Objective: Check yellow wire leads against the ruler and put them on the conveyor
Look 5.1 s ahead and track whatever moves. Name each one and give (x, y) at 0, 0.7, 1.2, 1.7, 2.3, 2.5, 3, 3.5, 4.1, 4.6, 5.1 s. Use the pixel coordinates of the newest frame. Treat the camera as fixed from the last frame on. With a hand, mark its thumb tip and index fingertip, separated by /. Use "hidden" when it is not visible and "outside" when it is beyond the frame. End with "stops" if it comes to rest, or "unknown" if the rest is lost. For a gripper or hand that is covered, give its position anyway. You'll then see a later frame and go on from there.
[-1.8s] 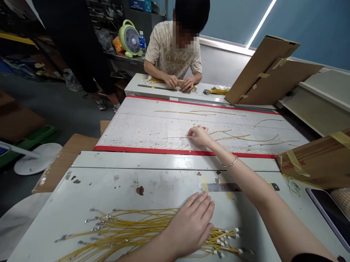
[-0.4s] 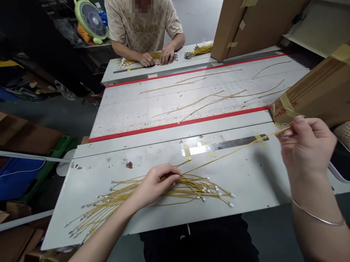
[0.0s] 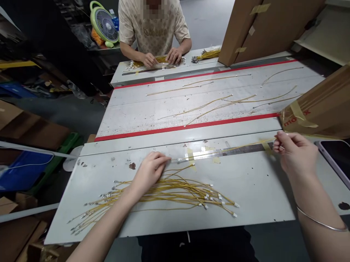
yellow wire lead: (230, 151) (215, 153) (210, 156) (212, 156) (215, 153) (215, 154) (216, 154) (211, 150) (175, 108) (180, 112) (191, 109)
left hand: (166, 160)/(172, 161) (185, 174)/(186, 158) (183, 172)/(186, 153) (183, 172)/(186, 157) (184, 173)/(186, 157) (184, 173)/(186, 158) (185, 173)/(186, 158) (187, 176)/(186, 157) (182, 174)/(183, 161) (173, 169)/(177, 173) (172, 167)/(176, 171)
right hand: (276, 132)/(280, 138) (268, 137)/(274, 134) (266, 139)/(269, 140) (268, 138)/(267, 140) (189, 155)/(191, 157) (191, 154)/(193, 157) (193, 153)/(194, 157) (193, 145)/(196, 149) (165, 105)/(165, 108) (165, 114)/(165, 114) (183, 162)/(182, 162)

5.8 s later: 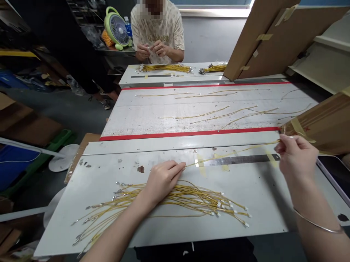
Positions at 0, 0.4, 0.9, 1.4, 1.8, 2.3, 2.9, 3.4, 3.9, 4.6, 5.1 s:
yellow wire lead: (224, 154) (223, 158) (227, 160) (221, 163) (218, 164) (219, 164) (223, 161) (221, 162) (221, 162) (195, 96) (192, 114)
left hand: (181, 168)/(186, 165) (179, 165)/(185, 152) (193, 178)/(196, 159) (197, 179)/(199, 159) (193, 178)/(199, 160) (195, 179)/(199, 159) (197, 179)/(195, 163) (197, 181)/(196, 163) (199, 179)/(196, 162) (199, 187)/(204, 171) (195, 187)/(196, 188)
right hand: (278, 134)/(284, 144) (275, 143)/(277, 150) (281, 143)/(274, 141) (275, 154)/(274, 150) (276, 154)/(274, 153) (277, 154)/(271, 152) (200, 163)/(201, 164) (203, 159)/(204, 163) (203, 161)/(203, 165) (189, 95)/(189, 98) (178, 113)/(181, 113)

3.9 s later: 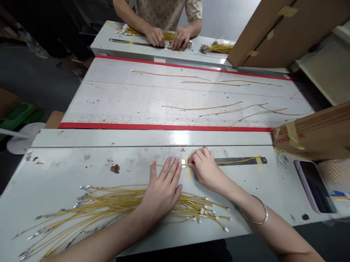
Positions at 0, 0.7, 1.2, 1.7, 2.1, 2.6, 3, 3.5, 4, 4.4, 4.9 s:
yellow wire lead: (209, 164) (190, 80) (184, 103) (211, 105) stops
yellow wire lead: hidden hidden hidden (158, 193) (166, 189) (223, 182) (235, 167) (216, 160) (215, 160) (209, 162) (205, 162)
left hand: (183, 184)/(183, 164) (182, 195)/(190, 178) (178, 191)/(179, 193) (172, 187)/(174, 191) (179, 179)/(181, 173) (196, 189)/(198, 193) (180, 174)/(184, 176) (145, 160)/(156, 145) (173, 175)/(184, 158) (179, 181)/(185, 161) (183, 184)/(182, 163)
right hand: (190, 163)/(189, 166) (184, 80)/(183, 84) (168, 101)/(172, 101) (176, 146)/(177, 151) (232, 169)/(226, 165) (303, 164)/(296, 171) (298, 154)/(302, 172) (270, 155)/(277, 172) (270, 156)/(274, 169) (262, 155)/(264, 157) (263, 153)/(264, 158)

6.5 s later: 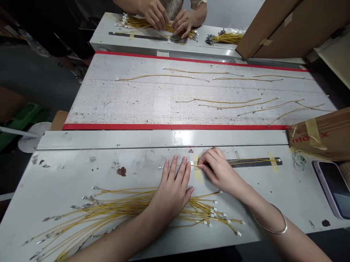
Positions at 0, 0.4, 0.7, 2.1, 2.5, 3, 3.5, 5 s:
yellow wire lead: (220, 164) (221, 163) (221, 164) (180, 99) (185, 96) (199, 97) stops
yellow wire lead: hidden hidden hidden hidden hidden hidden (165, 206) (220, 158)
left hand: (195, 187)/(190, 163) (193, 186)/(190, 164) (192, 185)/(190, 164) (188, 190)/(196, 171) (190, 191)/(196, 169) (187, 185)/(193, 166) (207, 195)/(209, 192) (186, 187)/(192, 167)
right hand: (200, 163)/(202, 167) (199, 163)/(201, 167) (200, 163)/(201, 167) (162, 97)/(166, 95) (164, 96)/(167, 95) (209, 181)/(210, 178) (229, 194)/(227, 194) (292, 153)/(286, 152)

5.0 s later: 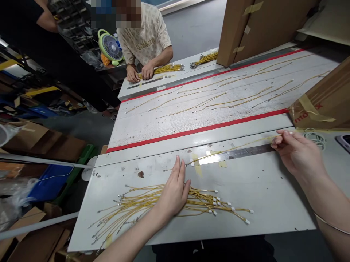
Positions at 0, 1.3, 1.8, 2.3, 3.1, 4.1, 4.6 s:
yellow wire lead: (219, 153) (218, 158) (217, 156) (216, 156) (216, 155) (201, 86) (185, 124)
left hand: (188, 181)/(186, 160) (196, 183)/(191, 160) (195, 181)/(190, 162) (197, 183)/(191, 162) (196, 182)/(191, 163) (195, 199)/(204, 184) (189, 190)/(194, 194)
right hand: (279, 131)/(278, 132) (280, 141)/(281, 140) (215, 150)/(214, 150) (196, 160)/(198, 163) (197, 158)/(198, 163) (189, 85)/(190, 88) (173, 127)/(173, 129)

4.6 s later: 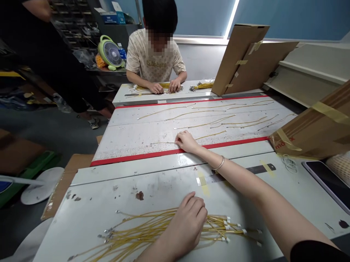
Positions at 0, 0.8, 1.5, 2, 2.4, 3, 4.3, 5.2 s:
yellow wire lead: (189, 140) (206, 139) stops
yellow wire lead: hidden (166, 217) (230, 173) (227, 177) (228, 175) (221, 177) (218, 180) (222, 178)
left hand: (202, 214)/(207, 219) (198, 193)/(202, 190) (186, 188)/(191, 183) (194, 197)/(197, 177) (199, 199)/(199, 180) (201, 199)/(202, 177) (203, 200)/(197, 180) (204, 203)/(198, 180)
right hand: (177, 142)/(178, 144) (208, 189)/(203, 188) (276, 157)/(282, 161) (269, 158)/(274, 163) (271, 158)/(275, 159) (265, 162)/(270, 163) (249, 161)/(249, 163) (206, 178)/(207, 181)

